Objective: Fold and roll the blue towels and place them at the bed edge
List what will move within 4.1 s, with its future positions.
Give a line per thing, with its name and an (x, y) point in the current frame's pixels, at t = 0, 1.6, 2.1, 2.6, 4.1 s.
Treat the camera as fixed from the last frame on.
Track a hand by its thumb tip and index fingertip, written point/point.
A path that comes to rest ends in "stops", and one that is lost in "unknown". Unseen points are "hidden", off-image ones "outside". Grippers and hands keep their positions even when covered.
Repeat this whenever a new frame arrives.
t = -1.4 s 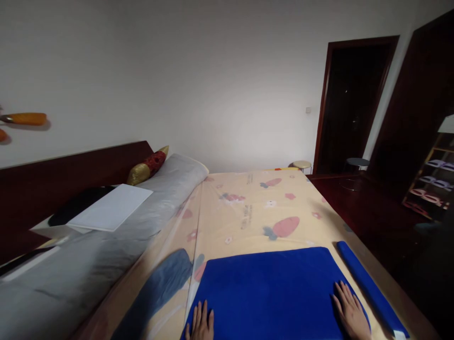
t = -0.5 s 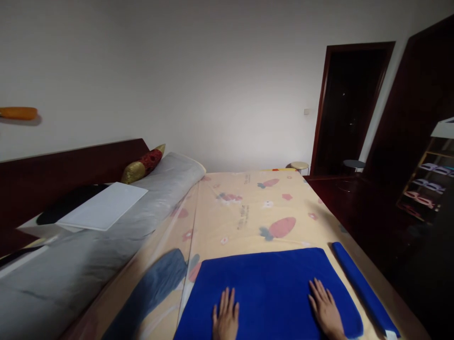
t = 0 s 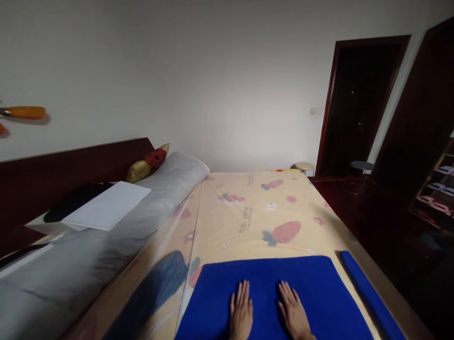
right hand: (281, 302)/(279, 284) (319, 281)/(320, 265) (320, 281)/(320, 265) (321, 282)/(321, 266) (316, 271)/(318, 258)

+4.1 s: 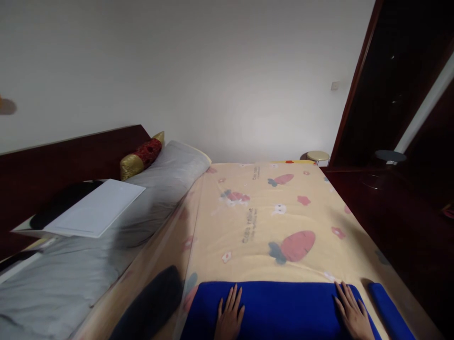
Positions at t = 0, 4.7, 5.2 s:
left hand: (240, 306)/(241, 288) outside unknown
right hand: (335, 302)/(337, 283) outside unknown

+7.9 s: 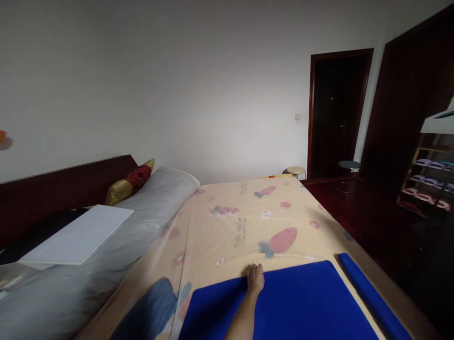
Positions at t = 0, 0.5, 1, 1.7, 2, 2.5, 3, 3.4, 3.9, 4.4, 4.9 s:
blue towel: hidden (279, 307) (256, 300) (274, 294) outside (273, 277) (275, 275) (281, 306) (283, 315) stops

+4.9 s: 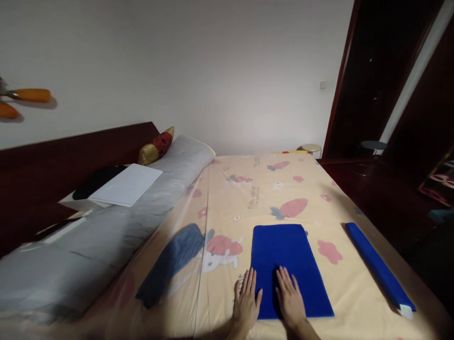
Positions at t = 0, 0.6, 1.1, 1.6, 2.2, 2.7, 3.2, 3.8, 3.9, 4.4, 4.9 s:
left hand: (258, 290)/(256, 272) (261, 285)/(258, 267) (294, 272)/(290, 255) (257, 263)/(254, 250) (256, 264)/(254, 250) (259, 259)/(256, 244) (261, 239)/(259, 227) (278, 264)/(278, 248) (283, 286)/(283, 266) (254, 320)/(262, 307) (245, 311)/(252, 307)
right hand: (276, 289)/(276, 271) (306, 287)/(310, 269) (305, 286)/(308, 269) (300, 280)/(304, 265) (267, 259)/(268, 246) (289, 251)/(292, 240) (293, 236)/(295, 226) (285, 265)/(283, 253) (289, 283)/(285, 268) (323, 321)/(313, 305) (325, 303)/(323, 302)

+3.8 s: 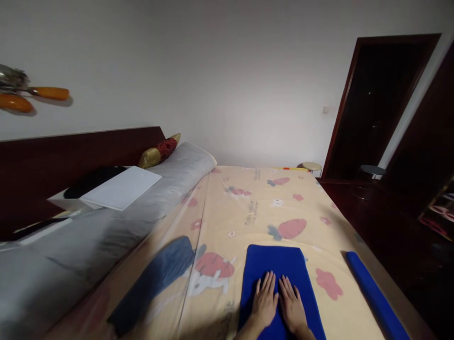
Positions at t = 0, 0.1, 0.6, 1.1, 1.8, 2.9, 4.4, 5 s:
blue towel: (279, 288) (279, 288) (279, 298) (279, 290) (278, 289) (278, 291) (279, 286) (279, 283)
left hand: (274, 294)/(275, 274) (278, 322)/(279, 298) outside outside outside outside (238, 337)/(243, 332) (257, 332)/(267, 321)
right hand: (281, 296)/(280, 280) (284, 320)/(281, 299) outside outside outside/(325, 329) outside (322, 334)/(319, 323) (300, 334)/(296, 326)

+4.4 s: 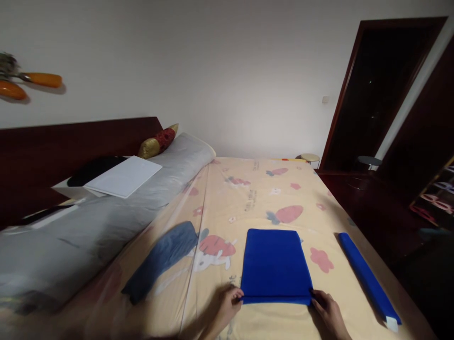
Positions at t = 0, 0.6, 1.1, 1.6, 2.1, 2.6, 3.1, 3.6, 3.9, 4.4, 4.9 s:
left hand: (239, 302)/(243, 298) (256, 298)/(265, 289) (258, 300)/(260, 295) (264, 301)/(276, 287) (268, 304)/(277, 286) (250, 304)/(259, 290) (251, 294)/(258, 287) (266, 299)/(274, 285) (246, 294)/(254, 279) (255, 299)/(260, 283) (256, 291)/(257, 274)
right hand: (313, 298)/(311, 291) (293, 298)/(290, 292) (297, 299)/(300, 299) (285, 300)/(280, 292) (281, 304)/(277, 287) (311, 307)/(306, 291) (304, 293)/(299, 289) (285, 300)/(278, 288) (301, 301)/(299, 283) (291, 294)/(292, 280) (271, 292)/(271, 278)

